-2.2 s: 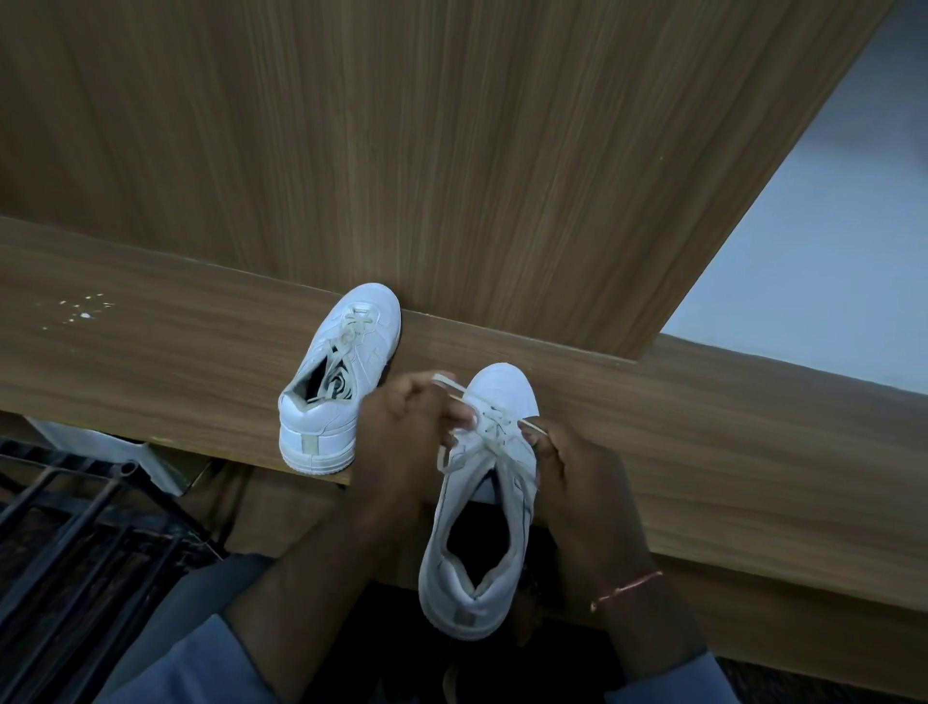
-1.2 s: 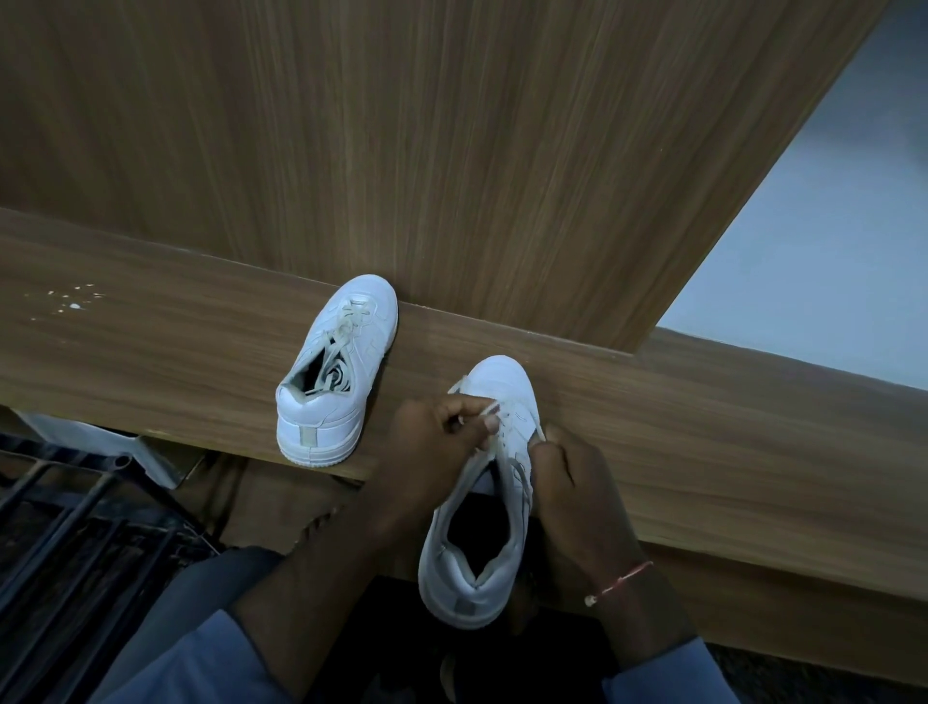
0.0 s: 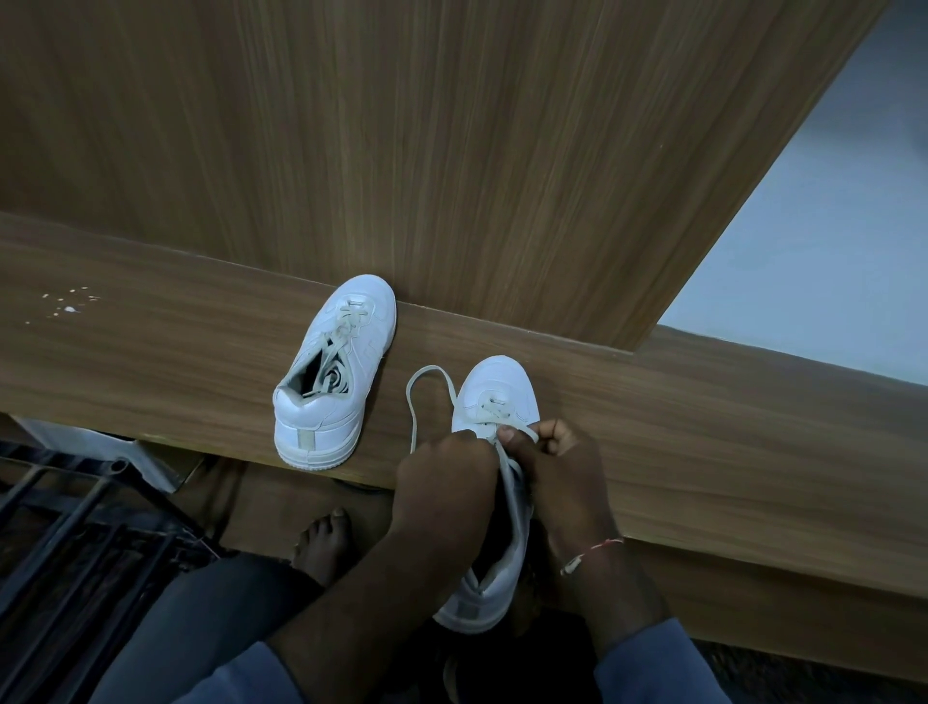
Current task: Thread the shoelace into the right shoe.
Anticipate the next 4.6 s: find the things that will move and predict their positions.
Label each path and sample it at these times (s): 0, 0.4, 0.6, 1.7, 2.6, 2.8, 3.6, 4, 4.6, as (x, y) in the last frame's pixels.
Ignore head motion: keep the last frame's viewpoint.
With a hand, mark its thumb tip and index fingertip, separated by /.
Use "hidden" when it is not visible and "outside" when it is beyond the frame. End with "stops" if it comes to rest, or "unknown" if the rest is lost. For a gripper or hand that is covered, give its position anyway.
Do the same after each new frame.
white shoelace: (487, 424) (490, 422) (489, 423) (488, 427) (495, 426) (489, 432) (491, 433) (495, 445) (483, 426)
left hand: (479, 484)/(477, 491) (479, 467)/(474, 472) (484, 474)/(483, 465) (460, 416)/(457, 439) (495, 410)/(493, 441) (467, 445)/(456, 457) (460, 445)/(462, 449) (503, 443)/(515, 466) (468, 370)/(483, 393)
right hand: (494, 427)/(508, 442) (491, 431)/(500, 449) (495, 430)/(499, 447) (500, 426)/(499, 453) (498, 428)/(495, 450) (493, 434)/(497, 458) (497, 432)/(495, 454) (496, 431)/(493, 453) (495, 437)/(485, 438)

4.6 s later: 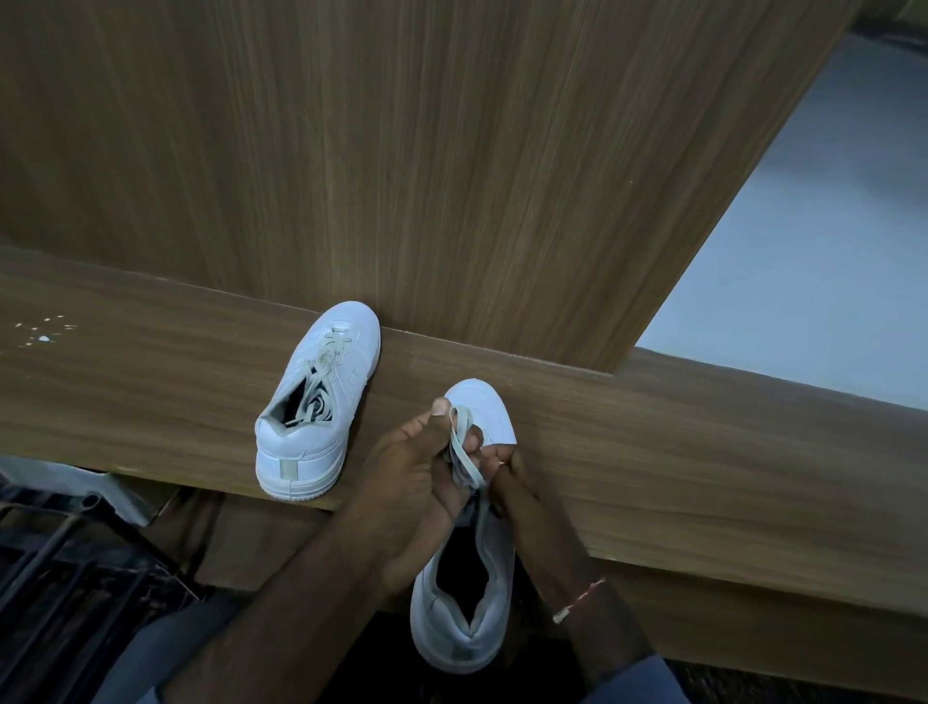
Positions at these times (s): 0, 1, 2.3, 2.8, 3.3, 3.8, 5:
white shoelace: (467, 453) (486, 462) (503, 475) (471, 464) (468, 465) (467, 460) (462, 460)
left hand: (451, 398)/(465, 422) (486, 453)/(492, 466) (479, 469)/(477, 423) (456, 479)/(464, 485) (450, 481)/(464, 488) (456, 459)/(465, 494) (452, 448)/(445, 492)
right hand: (479, 463)/(469, 464) (476, 471)/(476, 445) (567, 434)/(558, 422) (489, 474)/(477, 467) (470, 466)/(466, 471) (464, 477)/(460, 483) (464, 478)/(460, 483)

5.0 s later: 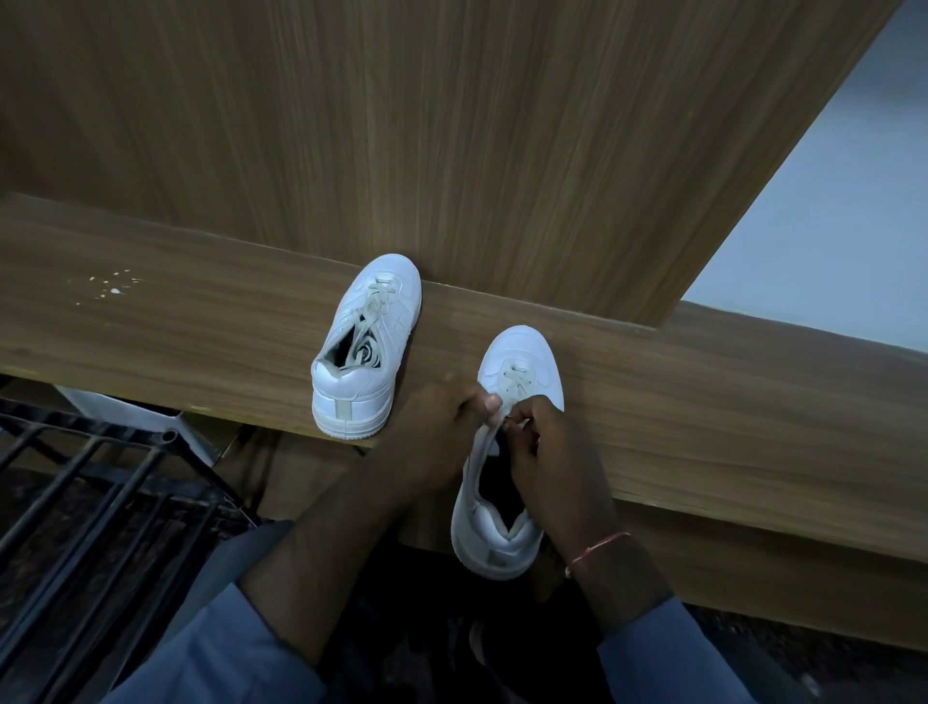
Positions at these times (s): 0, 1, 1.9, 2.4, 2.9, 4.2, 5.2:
white shoelace: (509, 402) (505, 396) (505, 400) (507, 387) (477, 398) (501, 399) (500, 401)
left hand: (500, 389)/(494, 430) (479, 374)/(488, 398) (463, 347)/(479, 359) (486, 372)/(494, 403) (473, 409)/(446, 369) (504, 415)/(495, 419) (503, 412)/(502, 419)
right hand: (510, 420)/(506, 425) (507, 418)/(506, 426) (503, 419)/(517, 396) (508, 415)/(519, 393) (508, 423)/(518, 418) (526, 425)/(517, 426) (523, 428)/(517, 426)

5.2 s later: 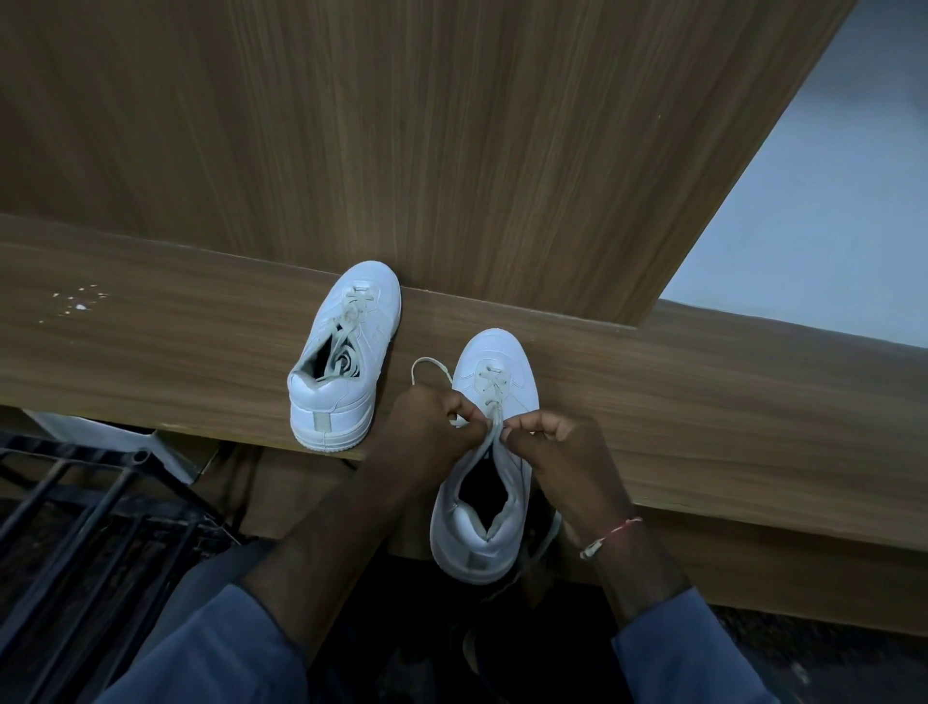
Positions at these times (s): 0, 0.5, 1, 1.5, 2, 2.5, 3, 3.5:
white sneaker (right foot): (486, 454) (486, 457) (492, 470) (517, 448) (533, 463) (542, 475) stops
white shoelace: (481, 406) (481, 411) (520, 462) (564, 412) (588, 430) (597, 473) (535, 455) (545, 486)
left hand: (485, 417)/(484, 425) (472, 415)/(437, 439) (469, 403)/(487, 409) (520, 397)/(523, 394) (563, 410)/(574, 405) (584, 457)/(597, 438) (465, 378)/(501, 374) (560, 525)/(576, 556)
right hand: (505, 433)/(499, 431) (507, 427)/(514, 465) (523, 407)/(510, 418) (589, 402)/(568, 450) (591, 416)/(577, 460) (605, 483)/(570, 501) (588, 506)/(571, 555) (574, 477)/(529, 467)

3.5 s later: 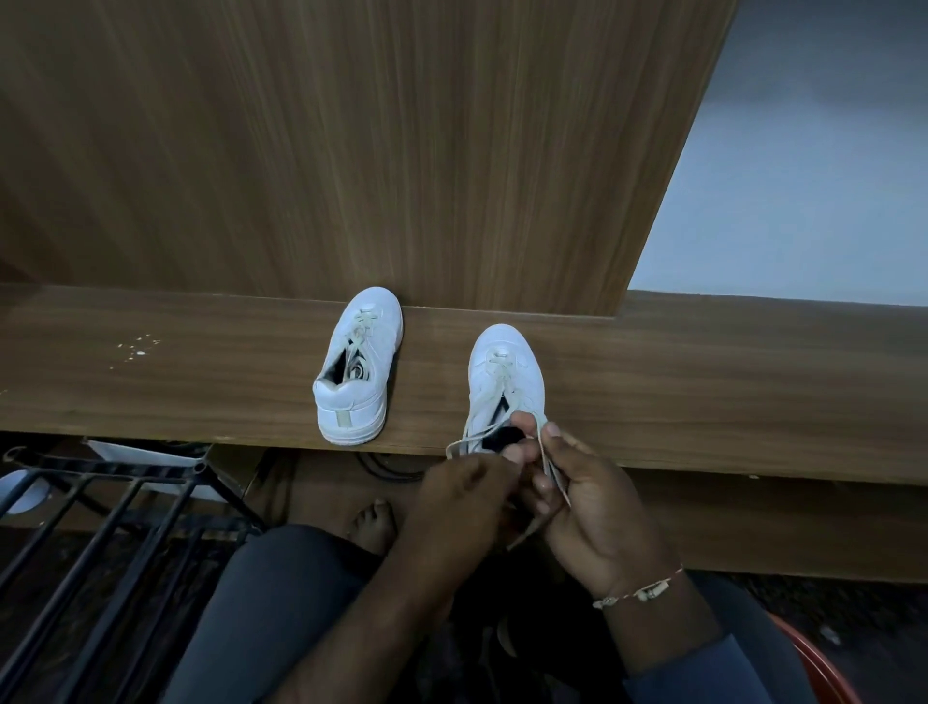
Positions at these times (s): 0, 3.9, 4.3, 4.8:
white shoelace: (513, 433) hidden (493, 359) (504, 375)

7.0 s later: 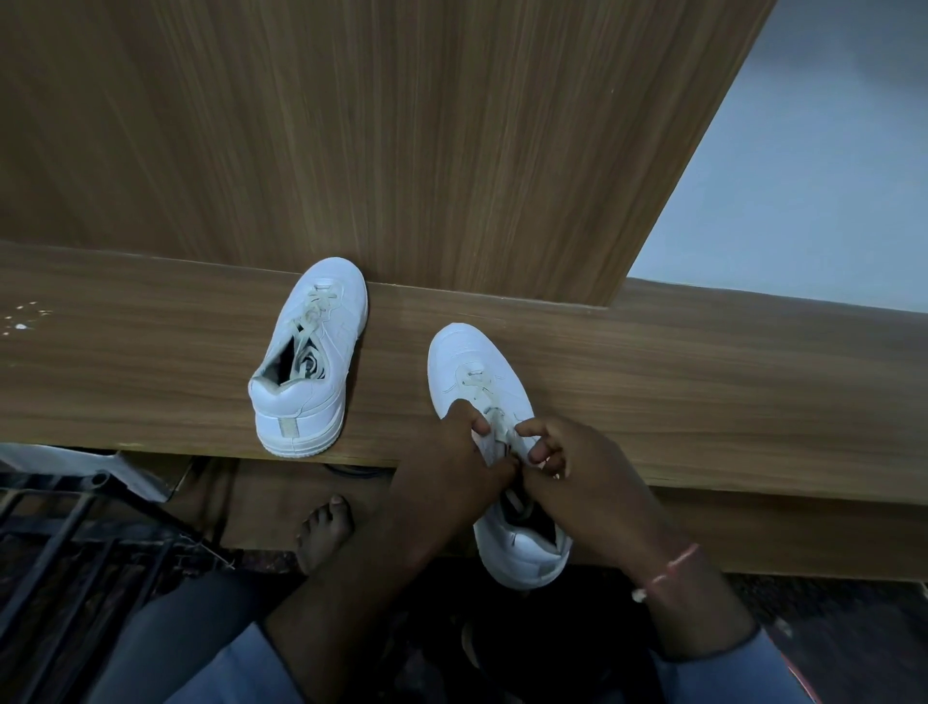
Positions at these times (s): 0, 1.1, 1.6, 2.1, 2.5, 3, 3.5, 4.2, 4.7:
white sneaker (right foot): (497, 453) (425, 391) (394, 362) (387, 363) (389, 364) (382, 362) (390, 361) outside outside
white sneaker (left foot): (309, 357) (306, 348) (311, 354) (308, 356) (314, 356) (311, 358) (316, 374) outside outside
white shoelace: (506, 453) (426, 394) (393, 362) (385, 360) (386, 358) (382, 338) (372, 311) outside outside
left hand: (516, 458)/(488, 427) (368, 363)/(368, 358) (299, 373)/(298, 359) (275, 378)/(296, 384) (265, 373)/(288, 391) (275, 383)/(301, 383) (265, 365)/(296, 379) outside outside
right hand: (519, 469)/(507, 427) (447, 389)/(446, 370) (384, 429)/(411, 350) (377, 423)/(385, 380) (372, 421)/(384, 399) (342, 432)/(296, 345) (320, 438)/(354, 373) outside outside

